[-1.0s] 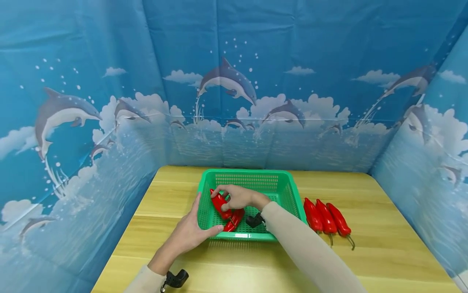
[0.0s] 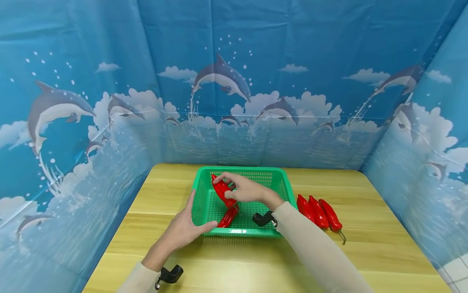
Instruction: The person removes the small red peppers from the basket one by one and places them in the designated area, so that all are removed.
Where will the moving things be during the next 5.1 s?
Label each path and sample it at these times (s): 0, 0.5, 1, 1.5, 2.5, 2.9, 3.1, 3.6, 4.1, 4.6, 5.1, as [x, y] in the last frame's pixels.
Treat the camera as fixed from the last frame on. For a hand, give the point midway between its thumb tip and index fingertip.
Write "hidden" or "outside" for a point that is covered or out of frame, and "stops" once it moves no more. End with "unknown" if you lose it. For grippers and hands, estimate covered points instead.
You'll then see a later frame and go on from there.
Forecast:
red chili pepper: [223, 192] [228, 189] [235, 191] [243, 191] [260, 190] [265, 189] [269, 189] [279, 189] [284, 189] [289, 190] [294, 190]
right hand: [226, 189] [232, 187] [238, 190] [246, 190] [262, 189] [267, 189] [271, 189] [280, 188] [285, 188] [291, 189] [296, 189]

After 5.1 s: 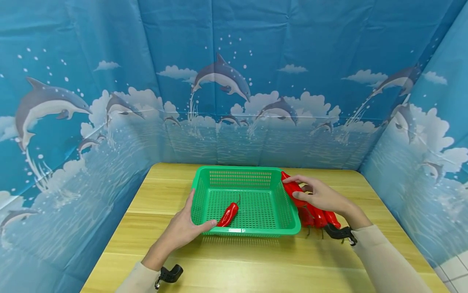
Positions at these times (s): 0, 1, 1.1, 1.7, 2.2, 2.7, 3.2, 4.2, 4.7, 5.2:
red chili pepper: [293, 190] [306, 191] [307, 191] [316, 192] [325, 193] [336, 197] [342, 202] [345, 209] [344, 212] [343, 214]
right hand: [295, 188] [307, 189] [308, 189] [318, 185] [327, 186] [337, 190] [344, 194] [347, 203] [347, 206] [348, 207]

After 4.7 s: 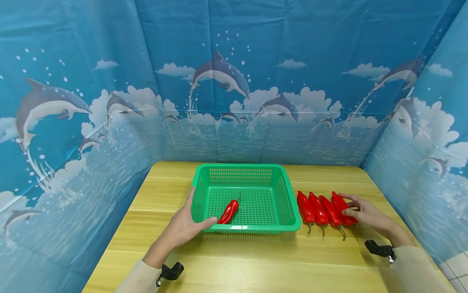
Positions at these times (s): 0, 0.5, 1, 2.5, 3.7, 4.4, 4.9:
red chili pepper: [343, 208] [342, 210] [343, 210] [346, 219] stops
right hand: [348, 202] [349, 203] [349, 204] [348, 195] [332, 192] [322, 192] [315, 190]

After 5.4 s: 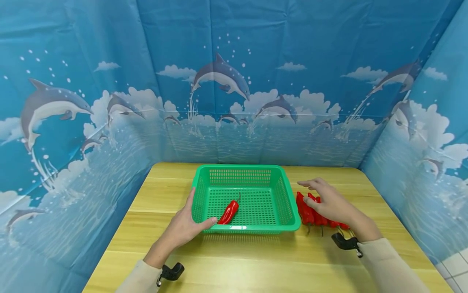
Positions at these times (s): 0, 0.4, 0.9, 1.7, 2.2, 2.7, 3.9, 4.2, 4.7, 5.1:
right hand: [307, 191] [301, 191] [292, 188] [275, 185] [267, 184] [260, 184] [242, 197] [239, 203] [234, 209] [234, 212]

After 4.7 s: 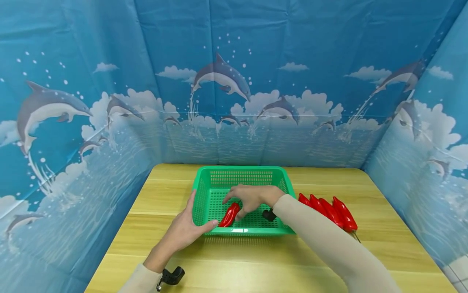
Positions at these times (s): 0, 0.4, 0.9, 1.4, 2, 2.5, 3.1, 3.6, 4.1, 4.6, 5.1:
red chili pepper: [230, 215] [230, 215] [230, 216] [228, 218] [229, 218] [228, 217] [226, 214] [231, 210] [235, 209] [239, 208] [243, 209]
right hand: [236, 212] [236, 215] [238, 219] [239, 219] [240, 219] [239, 218] [240, 215] [244, 211] [249, 210] [253, 210] [257, 209]

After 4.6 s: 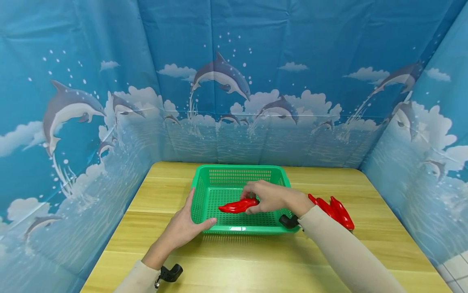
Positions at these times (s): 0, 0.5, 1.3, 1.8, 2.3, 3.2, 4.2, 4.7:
red chili pepper: [238, 207] [242, 207] [250, 202] [253, 201] [259, 199] [269, 197] [282, 190] [292, 188]
right hand: [252, 208] [256, 208] [262, 204] [266, 203] [270, 201] [280, 199] [291, 193] [299, 190]

